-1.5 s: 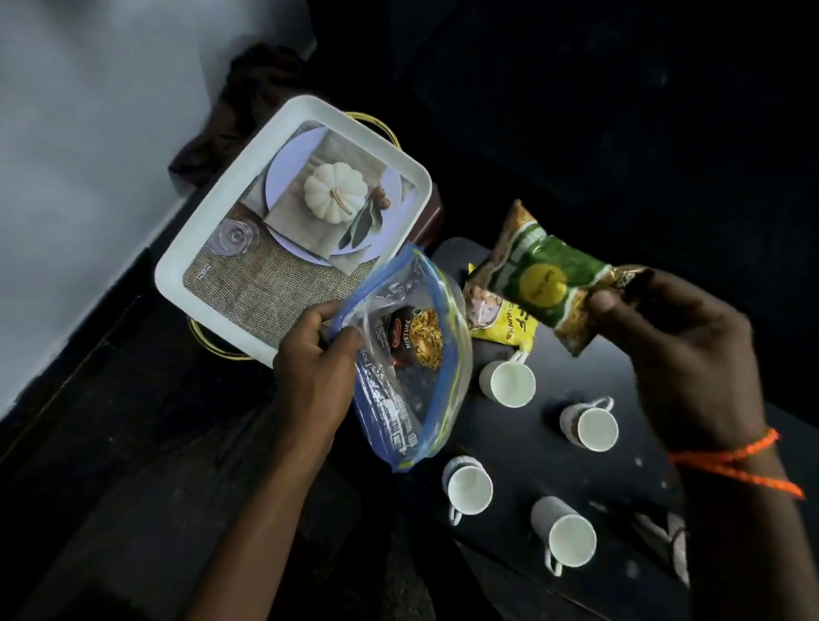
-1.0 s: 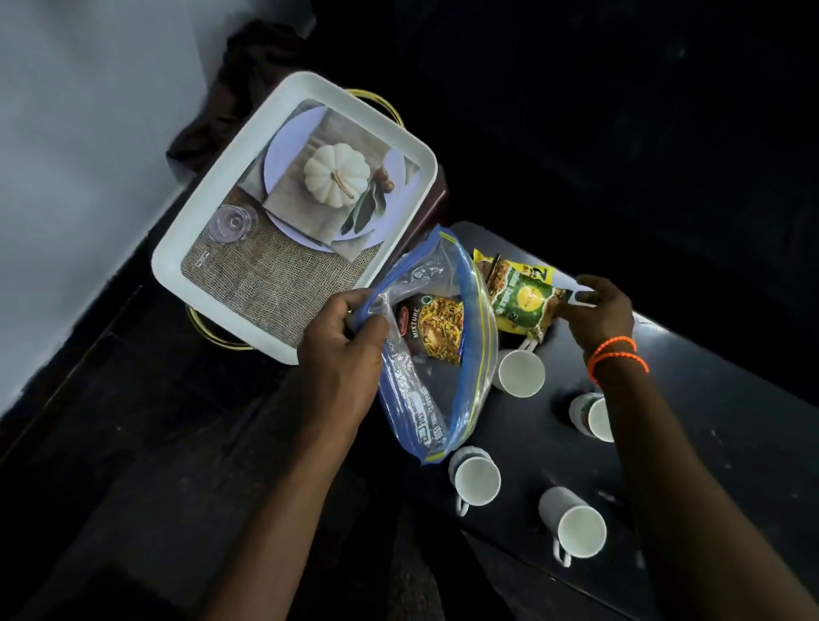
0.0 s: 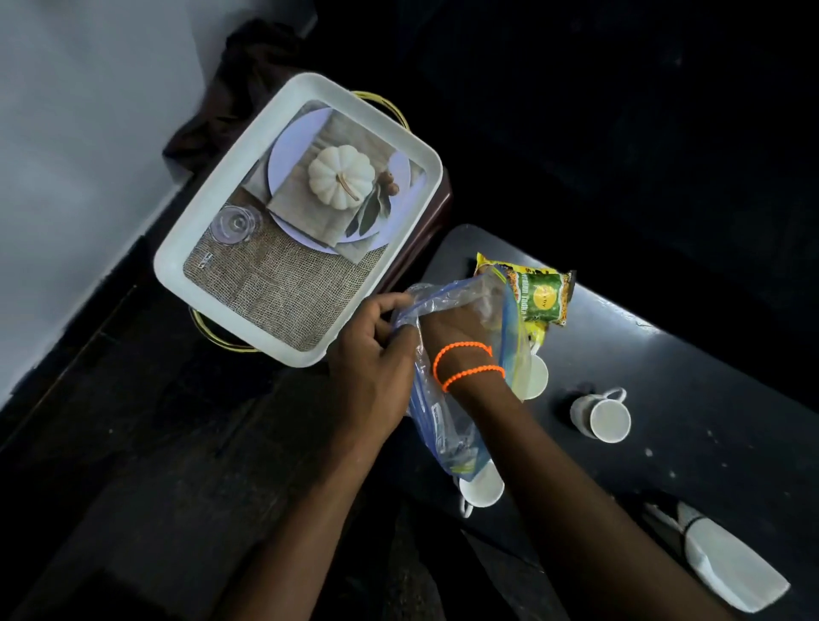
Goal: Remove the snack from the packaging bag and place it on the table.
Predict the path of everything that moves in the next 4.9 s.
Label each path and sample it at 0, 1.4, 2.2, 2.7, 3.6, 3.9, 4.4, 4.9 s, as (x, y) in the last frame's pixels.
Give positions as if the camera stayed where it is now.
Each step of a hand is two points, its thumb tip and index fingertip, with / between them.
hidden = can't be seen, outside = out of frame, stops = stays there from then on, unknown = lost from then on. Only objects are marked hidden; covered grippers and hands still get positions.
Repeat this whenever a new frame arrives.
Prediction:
clear zip bag with blue seal: (458, 369) (392, 387) (503, 315) (587, 338) outside outside outside hidden
maroon Mixture snack packet: hidden (464, 322) (453, 325) (446, 328) stops
left hand: (406, 329)/(416, 301) (335, 351)/(350, 342) (416, 294)/(422, 280) (587, 308)/(586, 313) outside outside outside outside
right hand: (427, 327)/(424, 328) (489, 321)/(505, 293) (510, 313)/(515, 302) (631, 365)/(632, 320) outside outside outside outside

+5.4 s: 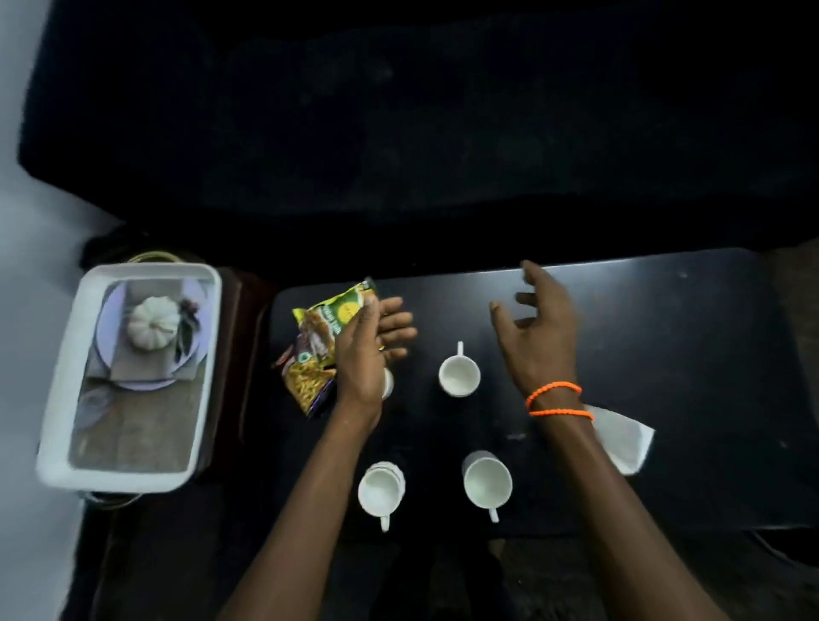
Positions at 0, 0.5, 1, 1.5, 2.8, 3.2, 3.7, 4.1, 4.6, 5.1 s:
green snack packet: (343, 311) (343, 311) (343, 311) (343, 311) (349, 314) (356, 291) (400, 295) (408, 310) stops
maroon Mixture snack packet: (306, 376) (299, 369) (314, 340) (486, 289) (507, 306) stops
yellow Zoff soya chunks packet: (317, 337) (317, 337) (317, 337) (317, 337) (317, 337) (317, 337) (317, 337) (317, 337) (345, 332) (324, 310)
left hand: (368, 302)/(400, 307) (279, 375)/(295, 380) (295, 342)/(297, 325) (468, 283)/(468, 289) (334, 285)/(334, 289) (350, 275)/(341, 299) (399, 312)/(384, 277) (403, 319)/(395, 294) (331, 354)/(354, 309) (328, 345)/(308, 301)
right hand: (497, 308)/(524, 267) (281, 381)/(300, 359) (307, 345)/(340, 323) (476, 296)/(503, 282) (371, 325)/(396, 326) (358, 286)/(380, 287) (408, 319)/(410, 292) (420, 316)/(419, 301) (368, 328)/(367, 308) (340, 338)/(334, 313)

